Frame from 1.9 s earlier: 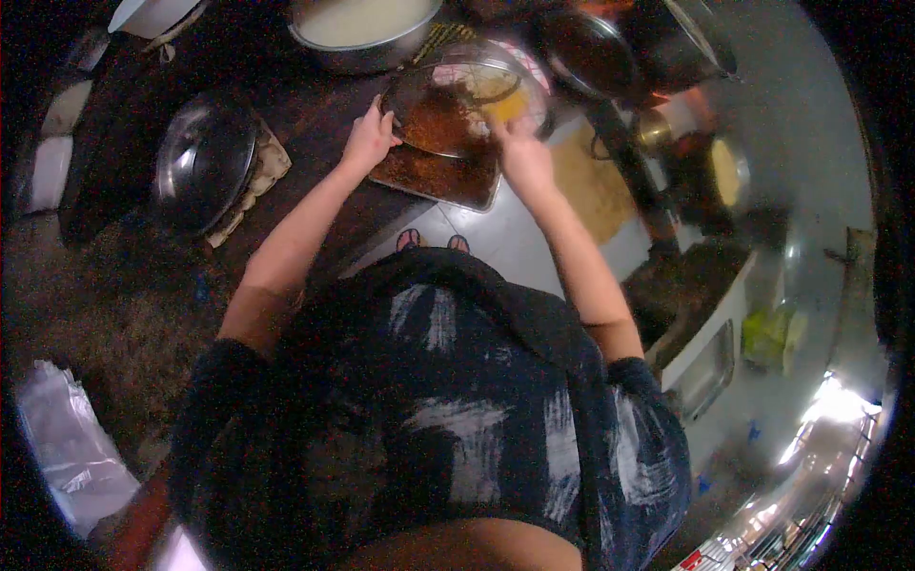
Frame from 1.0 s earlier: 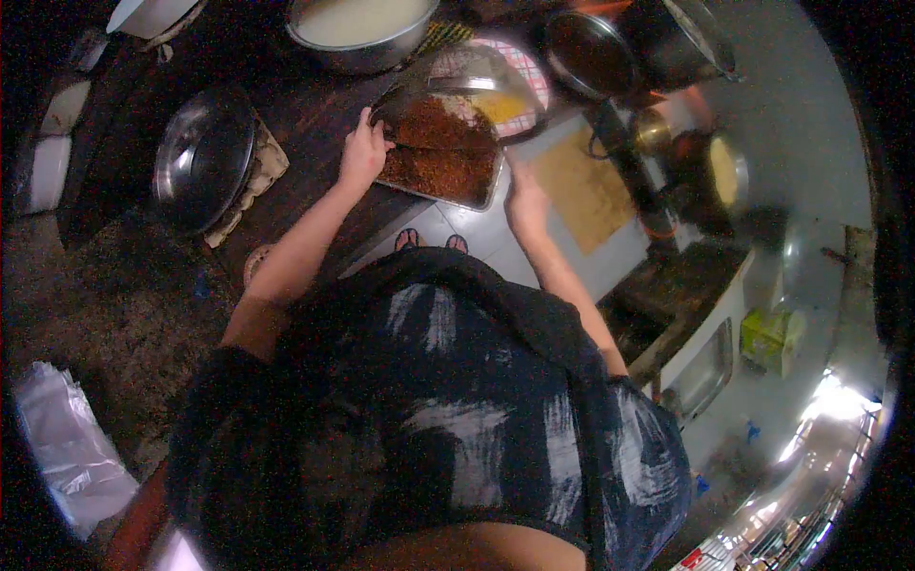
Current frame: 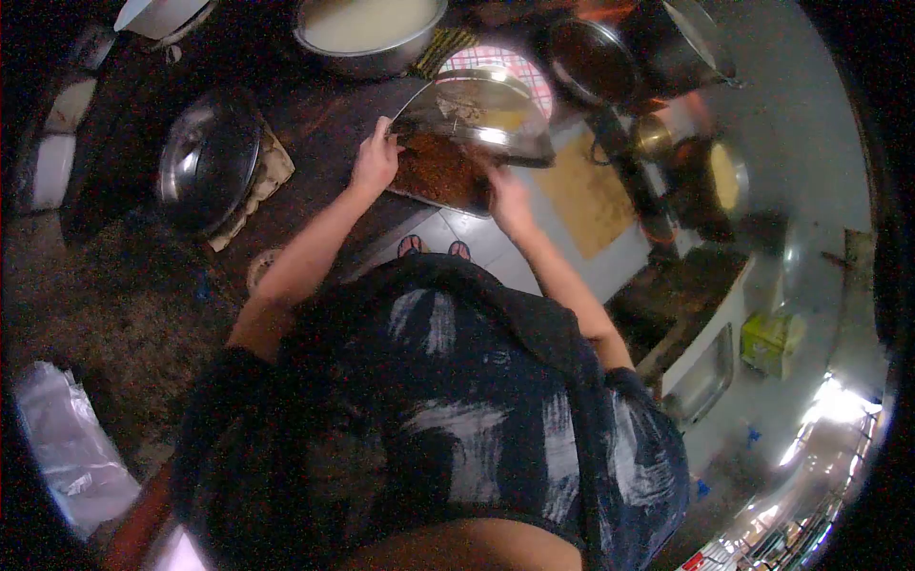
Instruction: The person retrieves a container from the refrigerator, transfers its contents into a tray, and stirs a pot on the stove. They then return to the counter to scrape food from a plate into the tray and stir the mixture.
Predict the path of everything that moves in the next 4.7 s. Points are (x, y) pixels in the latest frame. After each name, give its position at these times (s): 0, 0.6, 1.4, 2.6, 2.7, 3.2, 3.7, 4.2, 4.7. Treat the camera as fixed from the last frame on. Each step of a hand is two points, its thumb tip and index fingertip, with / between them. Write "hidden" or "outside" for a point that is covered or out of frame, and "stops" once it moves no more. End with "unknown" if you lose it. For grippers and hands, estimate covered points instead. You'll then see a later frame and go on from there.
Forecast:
round glass lid with metal rim: (473, 117) (465, 107) (456, 125) (461, 99) (459, 100) (458, 97) (438, 79) (641, 58) (731, 43)
metal spoon: (473, 157) hidden hidden (438, 156) (434, 168) (456, 171) (499, 153) (694, 190) (765, 82)
left hand: (393, 133)/(390, 118) (386, 130)/(384, 119) (375, 133)/(375, 120) (385, 121)/(371, 114) (382, 121)/(369, 112) (375, 120)/(364, 109) (387, 109)/(389, 108) (648, 98)/(639, 91) (731, 42)/(729, 31)
right hand: (498, 185)/(484, 158) (506, 185)/(497, 160) (505, 199)/(495, 173) (474, 205)/(461, 173) (473, 206)/(460, 175) (480, 203)/(469, 178) (519, 195)/(516, 165) (696, 223)/(699, 211) (763, 101)/(762, 98)

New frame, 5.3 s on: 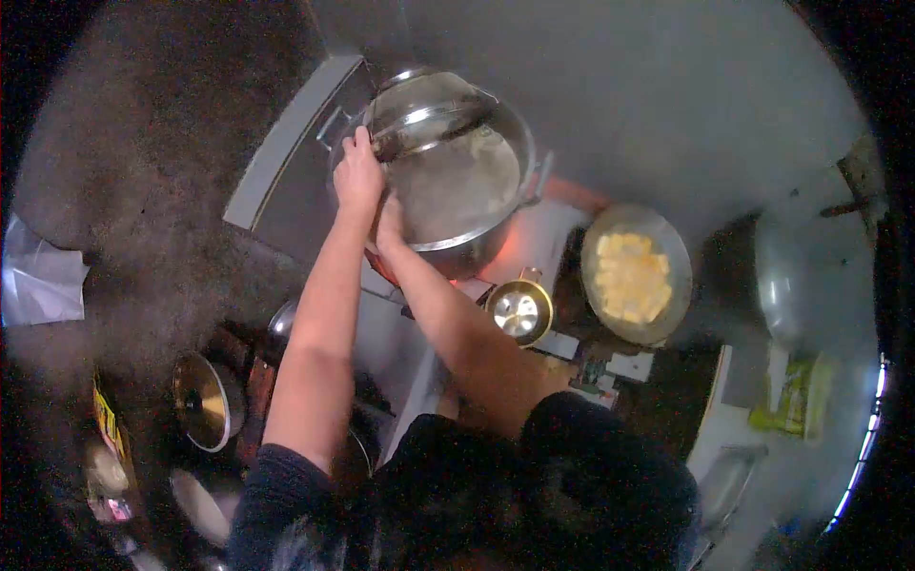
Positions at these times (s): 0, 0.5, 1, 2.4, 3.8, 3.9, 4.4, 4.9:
round glass lid with metal rim: (429, 114) (422, 117) (391, 267) (323, 454) stops
metal spoon: (397, 246) (391, 177) (639, 338) (565, 384) outside outside outside outside
rectangular tray of reddish-brown mixture: outside outside outside outside outside outside (297, 559) (296, 556)
left hand: (367, 150)/(362, 133) (366, 152)/(357, 134) (413, 343)/(414, 337) (440, 532)/(446, 536) outside outside outside outside
right hand: (399, 177)/(373, 182) (399, 190)/(393, 196) (631, 370)/(625, 378) (586, 399)/(576, 392) outside outside outside outside

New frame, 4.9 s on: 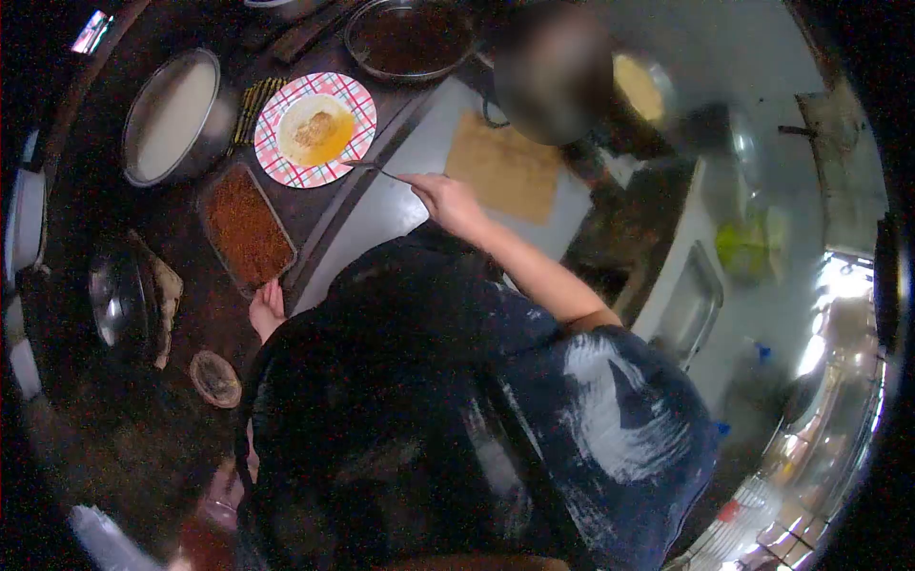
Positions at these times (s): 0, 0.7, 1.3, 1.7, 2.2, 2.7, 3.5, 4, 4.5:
metal spoon: (373, 168) (414, 182) (446, 176) (443, 169) (428, 160) (277, 195) (236, 205) (231, 188) (239, 210)
rectangular tray of reddish-brown mixture: (246, 228) (246, 229) (244, 230) (247, 229) (247, 229) (246, 228) (237, 234) (240, 225) (228, 217)
left hand: (258, 287)/(267, 279) (256, 289)/(265, 284) (257, 288)/(267, 284) (258, 286)/(268, 280) (266, 292)/(266, 281) (272, 292)/(268, 283) (253, 289)/(254, 290) (260, 281)/(258, 282) (240, 273)/(242, 277)
right hand: (418, 187)/(404, 173) (443, 199)/(436, 187) (472, 201)/(467, 187) (468, 194)/(463, 181) (456, 185)/(449, 172) (319, 190)/(301, 183) (241, 179)/(232, 186) (232, 153)/(229, 163) (239, 191)/(239, 200)

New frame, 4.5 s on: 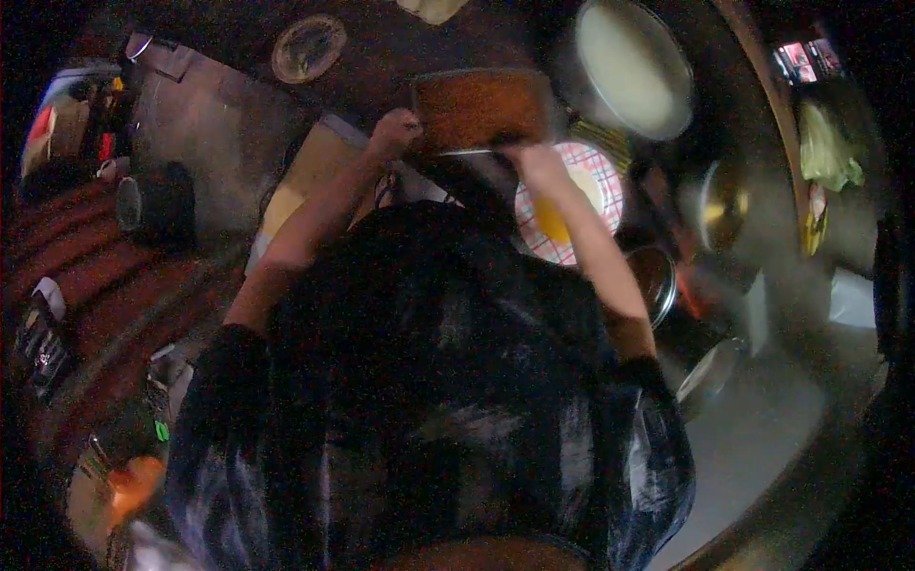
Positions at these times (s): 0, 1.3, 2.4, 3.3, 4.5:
metal spoon: (489, 147) (482, 109) (466, 102) (463, 86) (472, 92)
right hand: (511, 154)/(500, 146) (514, 116)/(499, 111) (494, 106)/(481, 100) (481, 92)/(486, 96) (500, 96)/(487, 95)

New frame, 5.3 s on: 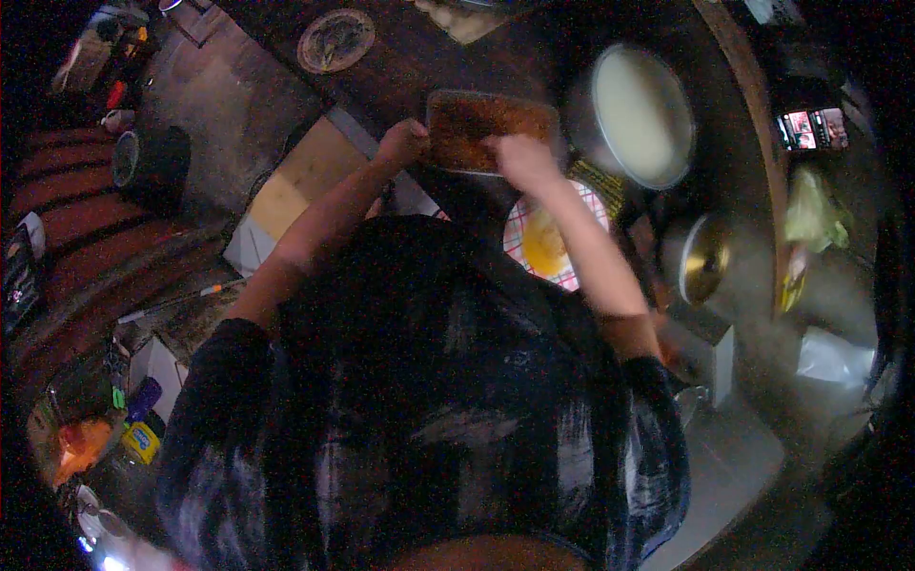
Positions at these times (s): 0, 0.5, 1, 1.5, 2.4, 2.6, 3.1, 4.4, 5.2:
metal spoon: (473, 138) (482, 133) (492, 131) (513, 124) hidden hidden hidden hidden hidden
left hand: (425, 137)/(421, 134) (426, 139)/(420, 137) (423, 141)/(418, 138) (413, 139)/(408, 141) (389, 155)/(383, 158) (305, 202)/(306, 206) (217, 278)/(214, 286) (119, 195)/(120, 199) (98, 114)/(95, 119)
right hand: (507, 145)/(489, 139) (506, 141)/(495, 138) (513, 142)/(510, 143) (535, 134)/(523, 124) (562, 157)/(561, 161) (554, 156)/(557, 156) (248, 125)/(244, 93) (98, 52)/(107, 41) (94, 84)/(97, 85)

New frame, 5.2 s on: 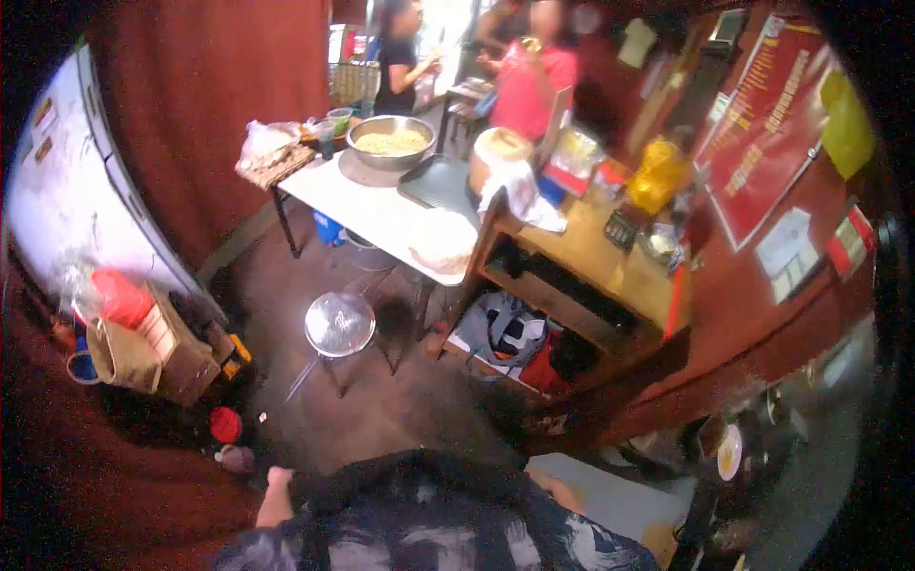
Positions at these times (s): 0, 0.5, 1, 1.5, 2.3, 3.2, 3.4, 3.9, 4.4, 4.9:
left hand: (293, 466)/(282, 468) (357, 401)/(351, 399) (346, 426)/(339, 427) (535, 220)/(533, 208) (558, 186)/(556, 187) (673, 474)/(674, 467) (681, 485)/(680, 483) (702, 468)/(695, 468) (717, 468)/(711, 471) (689, 473)/(685, 471)
right hand: (539, 484)/(534, 485) (560, 489)/(558, 493) (563, 411)/(562, 417) (581, 402)/(576, 410) (560, 434)/(551, 438) outside (593, 562)/(585, 565) outside (723, 494)/(724, 493) (740, 429)/(743, 423)

